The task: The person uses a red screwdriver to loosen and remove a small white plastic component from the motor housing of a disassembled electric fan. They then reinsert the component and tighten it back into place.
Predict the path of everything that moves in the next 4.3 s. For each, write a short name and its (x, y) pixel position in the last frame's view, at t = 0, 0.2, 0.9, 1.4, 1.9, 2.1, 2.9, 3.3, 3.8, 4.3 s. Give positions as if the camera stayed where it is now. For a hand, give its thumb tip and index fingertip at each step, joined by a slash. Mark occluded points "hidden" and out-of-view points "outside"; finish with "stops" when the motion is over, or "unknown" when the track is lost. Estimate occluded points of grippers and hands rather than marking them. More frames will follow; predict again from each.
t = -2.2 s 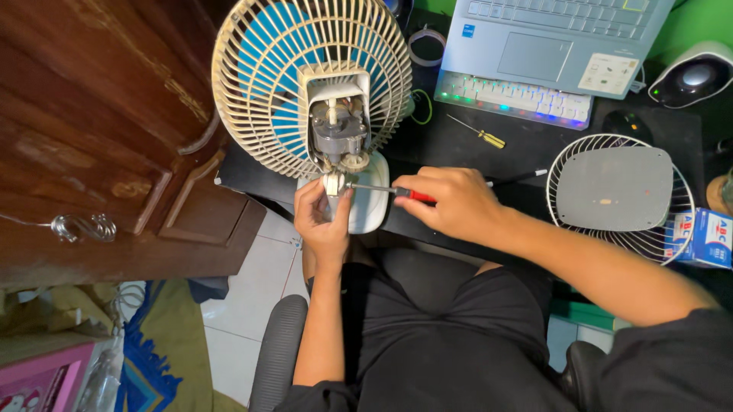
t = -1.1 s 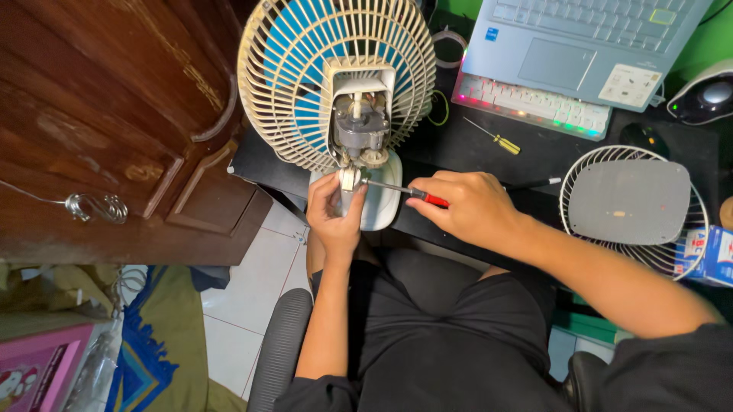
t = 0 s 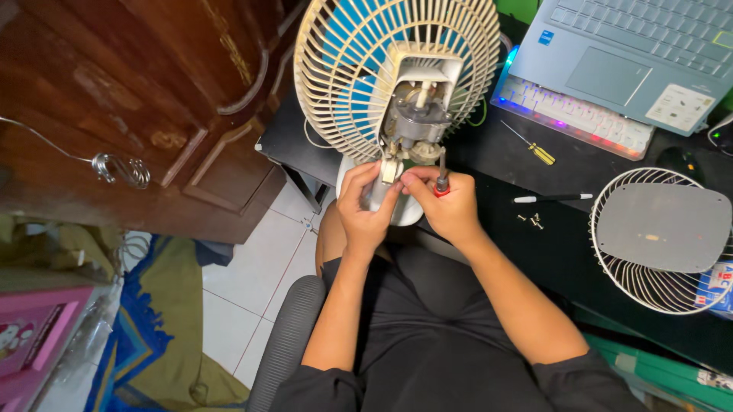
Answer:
left hand: (400, 185)/(380, 164) (398, 185)/(379, 166) (359, 161)/(340, 147) (355, 115)/(340, 92) (357, 117)/(344, 95) (356, 117)/(343, 95) (353, 117)/(339, 92) stops
right hand: (408, 179)/(405, 175) (408, 180)/(405, 173) (416, 178)/(414, 175) (413, 175)/(412, 171) (414, 176)/(413, 170) (413, 177)/(417, 168) (412, 176)/(414, 176) (413, 170)/(408, 185) (416, 166)/(407, 178) (414, 166)/(418, 166)

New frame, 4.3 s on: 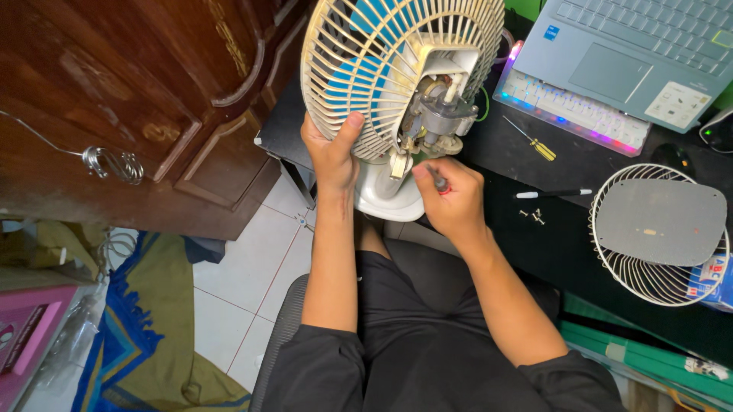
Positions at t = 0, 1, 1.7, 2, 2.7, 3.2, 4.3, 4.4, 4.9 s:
right hand: (417, 169)/(421, 168) (414, 176)/(419, 170) (414, 173)/(415, 173) (411, 178)/(419, 170) (413, 175)/(418, 168) (408, 182)/(419, 168) (418, 173)/(422, 169) stops

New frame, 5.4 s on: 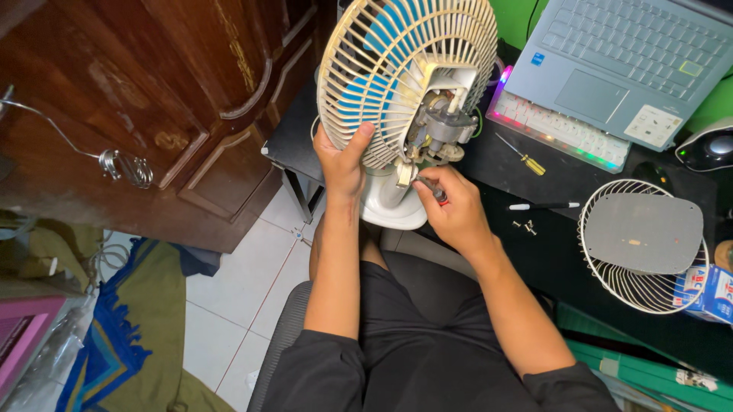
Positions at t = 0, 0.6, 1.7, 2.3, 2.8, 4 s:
red-handled screwdriver: (438, 193) (514, 180) stops
long silver bolt: (417, 177) (427, 174) (417, 182) (427, 178) (425, 181) (432, 184)
left hand: (368, 126)/(355, 103) (374, 129)/(340, 97) (405, 190)/(390, 172) (403, 188)/(393, 173) (390, 148)/(352, 128) (393, 150)/(354, 131)
right hand: (414, 186)/(421, 176) (497, 197)/(499, 196) (422, 177)/(415, 204) (426, 187)/(425, 182) (427, 178)/(422, 200) (434, 180)/(424, 203)

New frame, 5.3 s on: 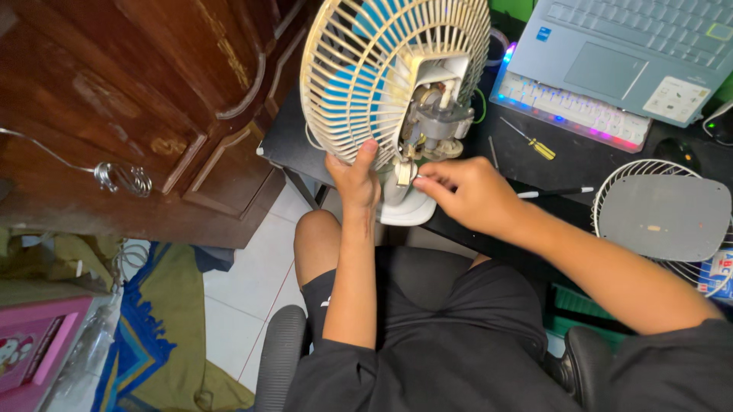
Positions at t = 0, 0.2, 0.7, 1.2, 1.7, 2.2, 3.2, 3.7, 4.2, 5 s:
left hand: (372, 142)/(352, 116) (369, 140)/(351, 116) (366, 143)/(351, 119) (370, 144)/(352, 118) (371, 143)/(352, 115) (371, 142)/(351, 115) (372, 142)/(354, 113) (377, 144)/(355, 118) (385, 142)/(374, 126) (380, 135)/(366, 114)
right hand: (421, 185)/(422, 176) (425, 169)/(416, 201) (418, 186)/(429, 186) (424, 169)/(418, 195) (423, 175)/(416, 188) (422, 183)/(429, 178) (429, 169)/(417, 194) (423, 179)/(417, 180) (426, 177)/(429, 194) (423, 177)/(423, 167)

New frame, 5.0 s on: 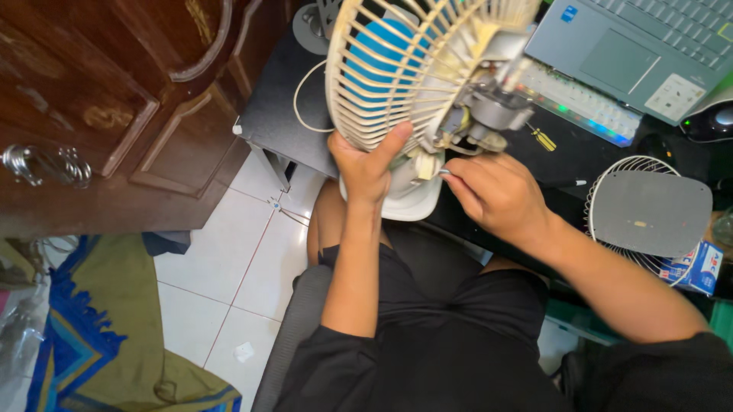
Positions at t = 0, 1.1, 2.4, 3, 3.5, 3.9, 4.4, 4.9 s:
white desk fan with blue blades: (435, 74) (429, 76) (419, 79) (425, 84) (422, 82) (420, 82) (417, 91) (419, 95)
long silver bolt: (443, 172) hidden hidden hidden hidden (460, 167) stops
left hand: (405, 129)/(389, 102) (384, 131)/(364, 95) (379, 138)/(357, 91) (384, 140)/(373, 99) (383, 138)/(373, 101) (380, 128)/(359, 96) (382, 130)/(364, 100) (389, 123)/(365, 94)
right hand: (449, 182)/(451, 171) (443, 185)/(443, 182) (390, 193)/(403, 167) (426, 180)/(400, 163) (426, 182)/(402, 164) (420, 181)/(401, 162) (392, 181)/(415, 162) (397, 182)/(428, 154)

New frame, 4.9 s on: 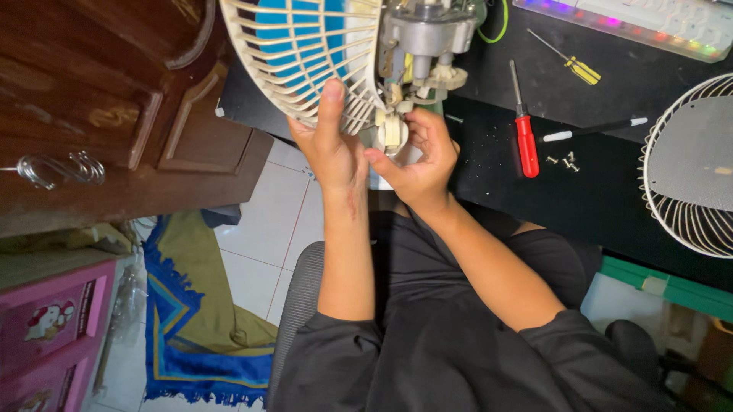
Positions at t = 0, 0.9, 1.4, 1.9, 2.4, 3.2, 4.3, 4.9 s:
white desk fan with blue blades: (372, 40) (378, 54) (363, 65) (355, 51) (356, 25) (335, 35) (320, 52) (317, 51)
left hand: (334, 89)/(310, 55) (343, 123)/(333, 98) (303, 116)/(272, 69) (312, 24)/(279, 16) outside (268, 15)/outside (278, 97)/(196, 66) (272, 107)/(168, 78)
right hand: (369, 152)/(405, 109) (386, 164)/(422, 116) (403, 160)/(441, 109) (367, 142)/(399, 104) (352, 143)/(386, 112) (359, 140)/(387, 107) (372, 133)/(368, 119) (373, 137)/(370, 111)

